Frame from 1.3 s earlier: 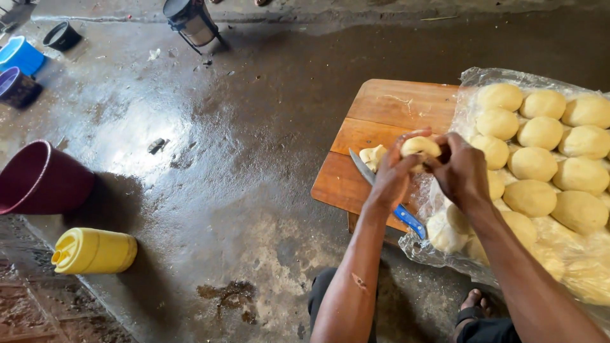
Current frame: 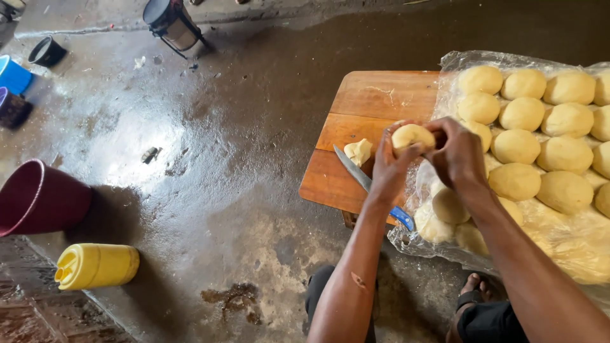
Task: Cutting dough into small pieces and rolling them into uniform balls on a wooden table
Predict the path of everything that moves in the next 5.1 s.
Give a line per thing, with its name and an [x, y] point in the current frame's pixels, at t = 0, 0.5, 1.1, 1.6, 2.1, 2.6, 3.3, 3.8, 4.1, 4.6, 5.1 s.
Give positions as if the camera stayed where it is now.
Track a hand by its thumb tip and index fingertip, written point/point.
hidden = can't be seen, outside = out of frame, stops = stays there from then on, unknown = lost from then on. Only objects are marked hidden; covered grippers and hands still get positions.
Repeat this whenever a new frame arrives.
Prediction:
round dough ball: [413, 139] [408, 137] [405, 142] [400, 142] [403, 136] [367, 134] [345, 132] [378, 133] [384, 140] [385, 140] [399, 132]
left hand: [417, 143]/[409, 121] [416, 144]/[412, 118] [409, 143]/[400, 126] [401, 147]/[393, 130] [406, 140]/[398, 120] [378, 135]/[366, 116] [348, 132]/[342, 117] [383, 135]/[383, 114] [383, 139]/[378, 118] [387, 136]/[388, 118] [401, 133]/[397, 113]
right hand: [415, 148]/[422, 130] [407, 149]/[420, 130] [404, 145]/[417, 129] [402, 151]/[411, 134] [403, 144]/[413, 131] [388, 144]/[387, 142] [375, 136]/[373, 129] [386, 144]/[393, 131] [400, 139]/[396, 132] [399, 143]/[399, 133] [413, 136]/[418, 118]

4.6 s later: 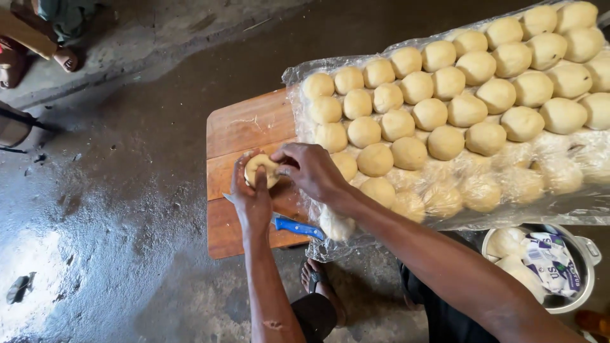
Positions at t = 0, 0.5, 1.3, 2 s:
round dough ball: [262, 171] [269, 160] [285, 165] [416, 188]
left hand: [262, 168]/[256, 151] [269, 162]/[259, 145] [255, 156]/[278, 141] [372, 194]/[366, 180]
right hand: [275, 169]/[272, 160] [283, 159]/[280, 141] [277, 181]/[281, 146] [410, 191]/[429, 168]

